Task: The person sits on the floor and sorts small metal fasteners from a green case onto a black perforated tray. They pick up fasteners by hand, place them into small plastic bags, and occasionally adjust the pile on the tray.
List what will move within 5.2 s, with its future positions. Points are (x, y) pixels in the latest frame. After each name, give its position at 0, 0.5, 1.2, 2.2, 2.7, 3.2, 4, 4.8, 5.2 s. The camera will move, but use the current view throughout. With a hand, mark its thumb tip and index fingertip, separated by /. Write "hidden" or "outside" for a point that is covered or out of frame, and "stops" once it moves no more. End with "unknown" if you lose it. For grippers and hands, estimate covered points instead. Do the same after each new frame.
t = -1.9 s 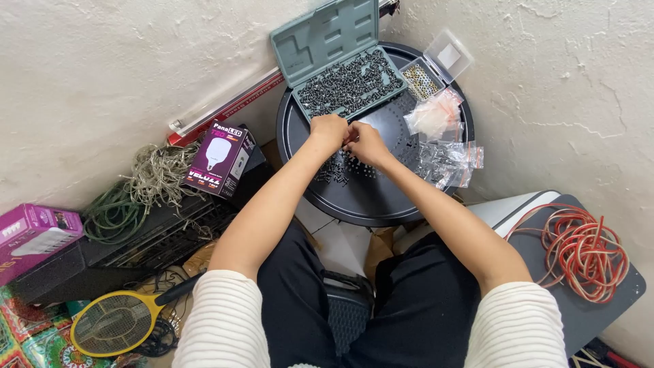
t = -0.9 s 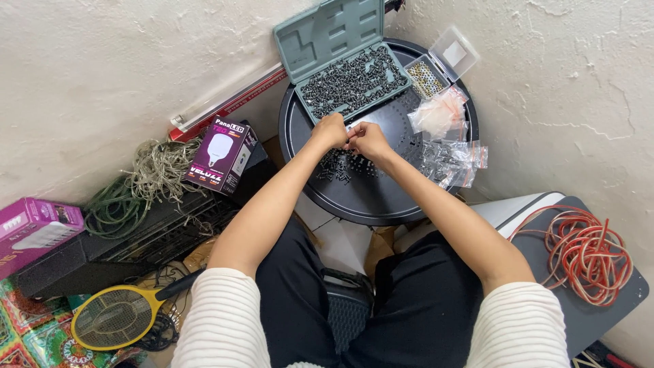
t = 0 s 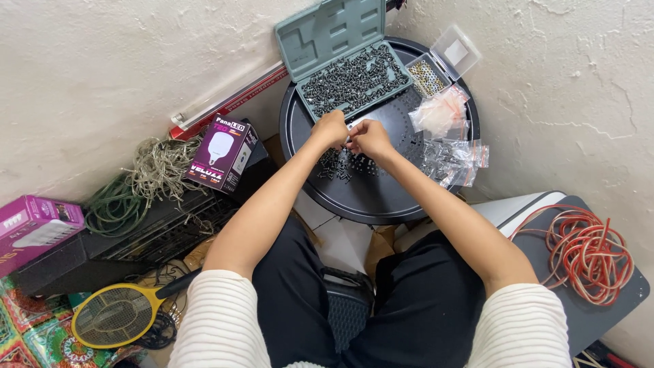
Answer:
left hand: (343, 133)/(339, 138) (340, 139)/(335, 136) (341, 140)/(335, 139) (337, 127)/(333, 133) (341, 133)/(341, 140) (334, 125)/(337, 129) stops
right hand: (356, 141)/(351, 135) (354, 142)/(350, 135) (351, 145)/(346, 136) (345, 143)/(340, 137) stops

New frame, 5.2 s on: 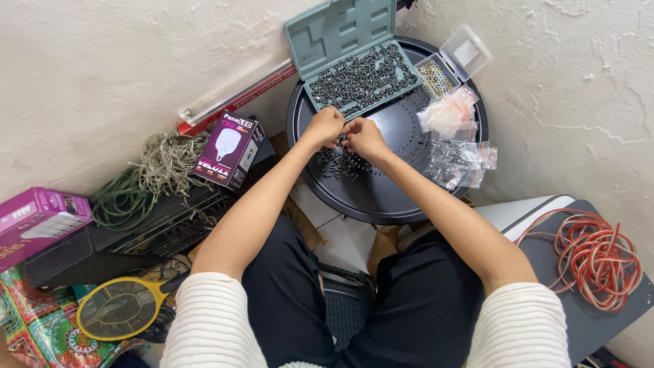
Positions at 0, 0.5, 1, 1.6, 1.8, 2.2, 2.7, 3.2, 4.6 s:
left hand: (337, 119)/(340, 126) (335, 122)/(336, 126) (344, 125)/(343, 131) (344, 128)/(346, 135) (345, 129)/(348, 135) stops

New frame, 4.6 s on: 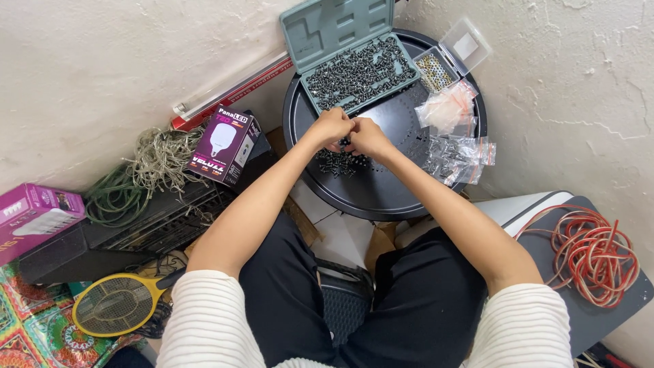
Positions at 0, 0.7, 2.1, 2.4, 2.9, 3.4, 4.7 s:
small clear zip bag of black screws: (345, 141) (347, 140) (355, 132) hidden hidden hidden hidden
left hand: (350, 124)/(348, 131) (349, 130)/(350, 127) (345, 118)/(343, 125) (346, 120)/(350, 120) (337, 136)/(335, 138) (345, 132)/(342, 136) (358, 117)/(355, 120)
right hand: (351, 133)/(346, 133) (351, 136)/(346, 132) (362, 130)/(355, 130) (389, 134)/(383, 125) (365, 160)/(358, 142) (375, 140)/(369, 137) (385, 127)/(388, 123)

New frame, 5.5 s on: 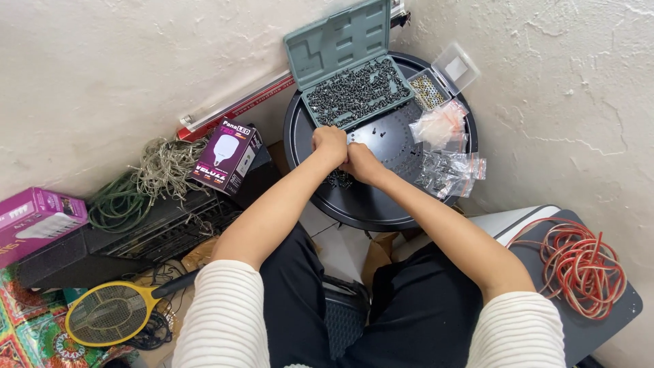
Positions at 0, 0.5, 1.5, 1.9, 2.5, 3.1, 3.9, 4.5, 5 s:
left hand: (339, 157)/(334, 148) (337, 151)/(333, 144) (357, 104)/(368, 117) (341, 92)/(356, 105) (337, 93)/(351, 108) (341, 93)/(356, 108) (353, 98)/(362, 111) stops
right hand: (342, 169)/(347, 164) (342, 165)/(346, 162) (395, 127)/(395, 122) (395, 124)/(394, 120) (341, 167)/(334, 152) (343, 159)/(340, 155) (377, 135)/(372, 130) (345, 164)/(341, 161) (345, 159)/(344, 156)

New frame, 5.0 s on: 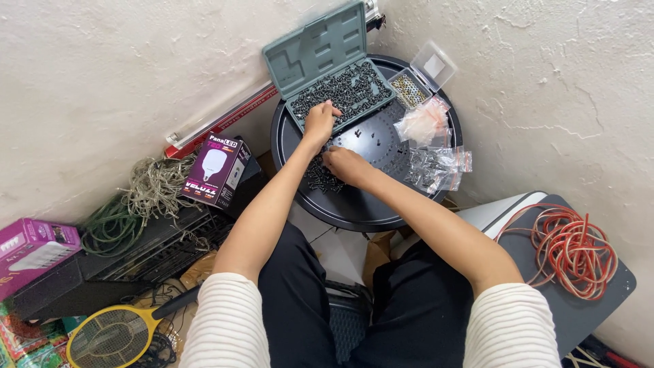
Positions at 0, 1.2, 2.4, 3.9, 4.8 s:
left hand: (328, 103)/(342, 115) (331, 101)/(344, 114) (355, 134)/(353, 132) (344, 128)/(342, 139) (330, 139)/(322, 148)
right hand: (331, 166)/(329, 164) (330, 170)/(325, 167) (375, 140)/(376, 138) (357, 148)/(359, 143) (336, 174)/(333, 170)

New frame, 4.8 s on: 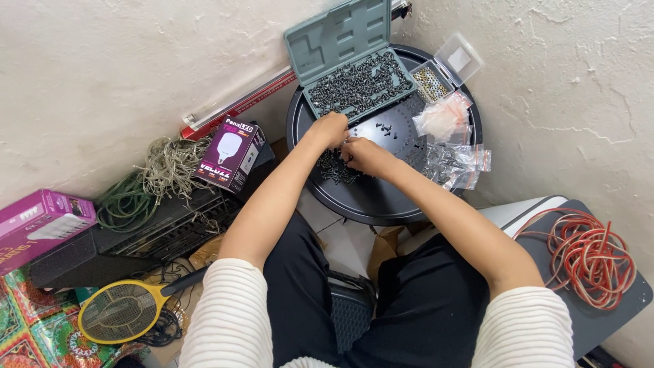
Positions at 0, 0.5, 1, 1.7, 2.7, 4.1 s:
left hand: (346, 130)/(337, 139) (347, 130)/(339, 138) (351, 127)/(343, 136) (362, 132)/(361, 132) (353, 128)/(356, 130) (356, 125)/(357, 126)
right hand: (350, 166)/(348, 161) (352, 166)/(348, 163) (351, 169)/(348, 166) (383, 138)/(383, 135) (353, 161)/(354, 155) (345, 168)/(344, 170)

